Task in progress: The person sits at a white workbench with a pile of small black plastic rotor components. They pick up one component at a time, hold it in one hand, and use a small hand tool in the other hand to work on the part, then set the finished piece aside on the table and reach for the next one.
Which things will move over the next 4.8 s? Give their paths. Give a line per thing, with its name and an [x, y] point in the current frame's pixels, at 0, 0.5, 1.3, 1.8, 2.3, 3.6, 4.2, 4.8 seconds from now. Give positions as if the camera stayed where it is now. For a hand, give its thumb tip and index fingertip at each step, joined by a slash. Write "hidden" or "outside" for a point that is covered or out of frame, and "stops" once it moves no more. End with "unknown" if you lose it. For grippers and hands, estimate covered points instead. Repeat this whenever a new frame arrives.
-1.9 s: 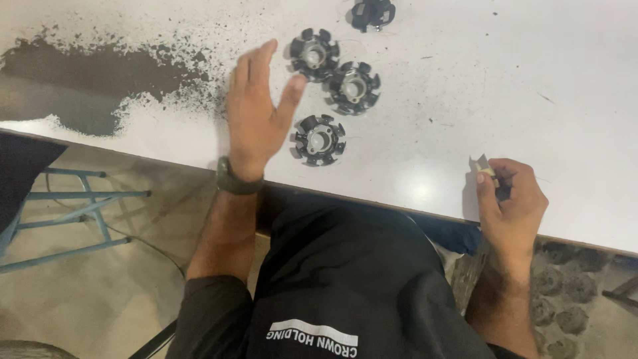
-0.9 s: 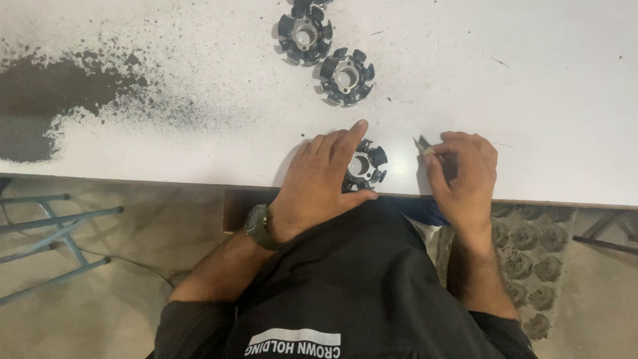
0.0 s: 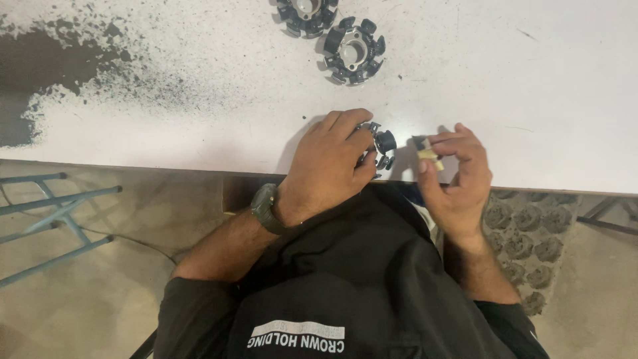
small blade with taped handle: [426, 151] [400, 167] [398, 165] [400, 163] [401, 159] [402, 152] [390, 167] [387, 163]
left hand: [372, 157]/[368, 142] [374, 157]/[372, 144] [379, 155]/[377, 147] [370, 147]/[367, 143] [373, 146]/[369, 141] [357, 148]/[361, 138] [359, 146]/[361, 137] [356, 153]/[360, 143]
right hand: [424, 155]/[437, 144] [393, 168]/[401, 158] [390, 163]/[397, 155] [393, 162]/[402, 155] [395, 160]/[398, 153] [392, 150]/[405, 144] [382, 164]/[390, 161] [382, 163]/[388, 160]

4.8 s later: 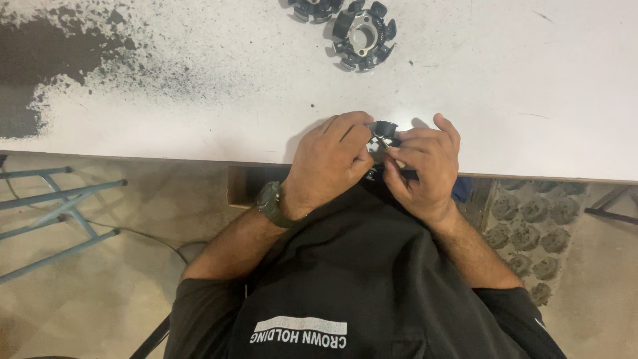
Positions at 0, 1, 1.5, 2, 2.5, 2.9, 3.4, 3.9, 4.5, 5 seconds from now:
small blade with taped handle: [394, 156] [499, 101] [496, 107] [435, 140] [398, 153] [396, 154] [396, 155] [402, 154] [397, 151] [403, 138]
black stator ring with metal hub: [376, 149] [475, 104] [488, 101] stops
black stator ring with metal hub: [363, 36] [362, 30] [377, 123] [368, 132] [371, 138] stops
left hand: [362, 145]/[366, 134] [392, 55]/outside [377, 163]/[383, 74] [377, 144]/[385, 126] [372, 143]/[371, 128] [372, 143]/[371, 133] [374, 149]/[373, 141] [371, 138]/[368, 132] [371, 136]/[369, 128] [370, 125]/[371, 111]
right hand: [388, 155]/[395, 152] [491, 107]/[504, 103] [491, 113]/[502, 107] [432, 145]/[447, 138] [390, 153]/[399, 144] [389, 152]/[397, 145] [389, 152]/[395, 145] [395, 152]/[406, 147] [392, 149]/[395, 143] [396, 136]/[405, 129]

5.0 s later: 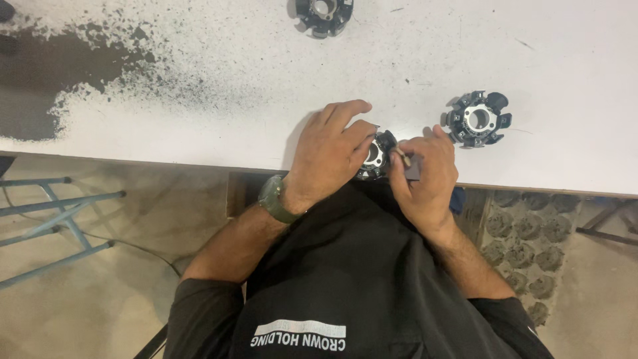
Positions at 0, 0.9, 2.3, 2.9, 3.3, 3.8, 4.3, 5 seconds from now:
small blade with taped handle: [402, 155] [395, 167] [462, 133] [467, 134] [441, 149] [394, 153] [389, 152] [394, 155]
black stator ring with metal hub: [371, 154] [374, 159] [441, 132] [449, 132] [455, 128] stops
black stator ring with metal hub: [322, 10] [322, 10] hidden [368, 133] [359, 133] [362, 140] stops
right hand: [396, 152]/[404, 146] [389, 165]/[395, 157] [456, 135]/[466, 128] [463, 135]/[474, 132] [439, 146]/[450, 145] [387, 156]/[392, 143] stops

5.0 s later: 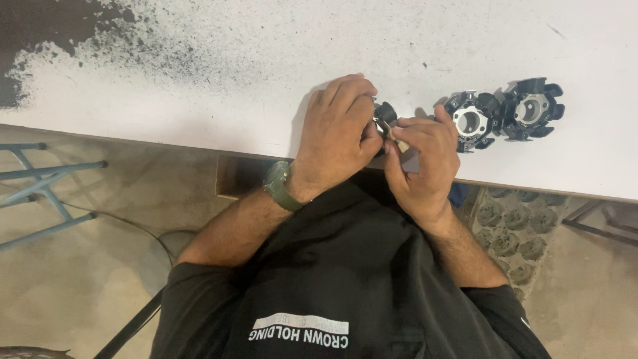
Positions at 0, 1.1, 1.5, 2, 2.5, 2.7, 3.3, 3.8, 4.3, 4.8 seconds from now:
small blade with taped handle: [399, 142] [401, 128] [399, 132] [398, 135] [392, 142] [392, 142] [390, 142] [392, 52] stops
black stator ring with metal hub: [531, 109] [531, 109] [531, 109] [531, 109] [531, 109] [531, 109] [531, 109] [531, 109] [531, 109] [590, 100]
black stator ring with metal hub: [471, 121] [471, 121] [471, 121] [471, 121] [471, 121] [471, 121] [471, 121] [471, 121] [473, 116] [529, 107]
black stator ring with metal hub: [370, 127] [366, 125] [363, 126] [366, 131] [369, 133] [368, 134] [369, 131] [372, 132] [495, 109] [543, 116]
left hand: [369, 124]/[368, 115] [363, 116]/[364, 90] [360, 110]/[358, 101] [366, 122]/[368, 107] [358, 123]/[358, 111] [353, 127]/[355, 112] [353, 126]/[355, 113] [318, 101]/[317, 96] [280, 97]/[281, 93] [280, 98]/[282, 92]
right hand: [391, 140]/[398, 131] [394, 126]/[402, 117] [390, 130]/[398, 120] [390, 132]/[395, 121] [383, 138]/[390, 130] [384, 137]/[391, 129] [383, 136]/[385, 130] [365, 161]/[388, 132] [449, 140]/[483, 127] [482, 130]/[525, 126]

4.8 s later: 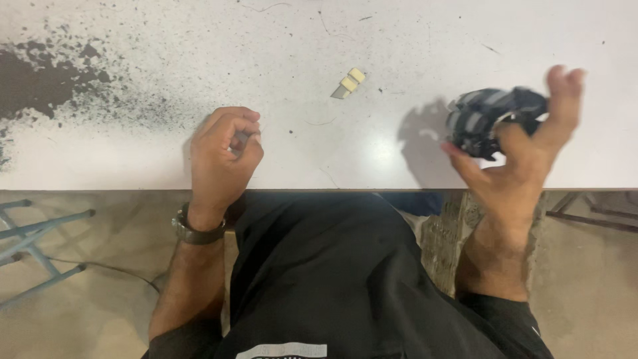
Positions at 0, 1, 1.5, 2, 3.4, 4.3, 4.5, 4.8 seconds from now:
small blade with taped handle: [349, 83] [349, 83] [349, 83] [349, 83] [345, 79] [399, 91] [400, 93] [409, 97]
black stator ring with metal hub: [520, 113] [463, 127] hidden hidden hidden hidden hidden hidden
black stator ring with metal hub: [477, 122] [461, 125] hidden hidden hidden hidden hidden hidden
black stator ring with metal hub: [496, 127] [455, 124] hidden hidden hidden hidden hidden hidden
left hand: [254, 135]/[254, 130] [240, 140]/[245, 134] [241, 141]/[245, 136] [238, 140]/[241, 135] [221, 151]/[192, 119] [243, 68]/[215, 25] outside [375, 4]/outside
right hand: [446, 144]/[483, 137] [420, 150]/[455, 127] [636, 122]/outside [622, 125]/outside [366, 94]/[355, 76] [405, 100]/[413, 95] [401, 102]/[411, 89] [398, 108]/[417, 93]

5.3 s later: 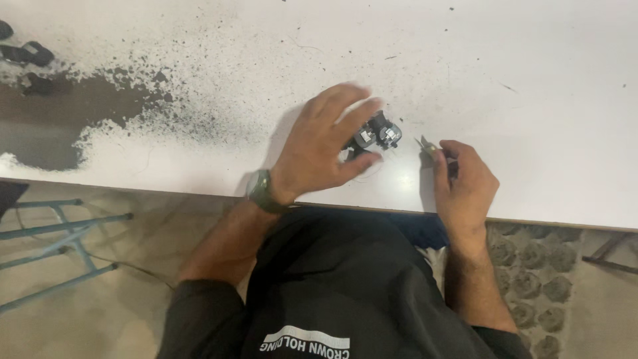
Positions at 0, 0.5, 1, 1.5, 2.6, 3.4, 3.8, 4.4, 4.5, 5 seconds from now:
small blade with taped handle: [430, 148] [431, 159] [402, 166] [425, 168] [428, 175] [410, 194] [391, 204] [389, 207] [389, 207] [388, 214]
small black coil bobbin: [356, 152] [366, 169] [379, 186] stops
left hand: [372, 157]/[372, 112] [364, 181]/[373, 152] [372, 198]/[381, 176] [371, 193]/[380, 178] [373, 195]/[367, 186] [369, 198]/[368, 184] [371, 197]/[368, 186] [375, 199]/[374, 191] [374, 196]/[373, 189] [369, 196]/[367, 188]
right hand: [432, 154]/[443, 143] [431, 168]/[439, 158] [393, 200]/[397, 180] [423, 193]/[420, 183] [418, 189]/[415, 178] [400, 201]/[409, 190] [387, 205]/[394, 200] [383, 205]/[388, 198] [383, 206]/[388, 199] [385, 211]/[392, 210]

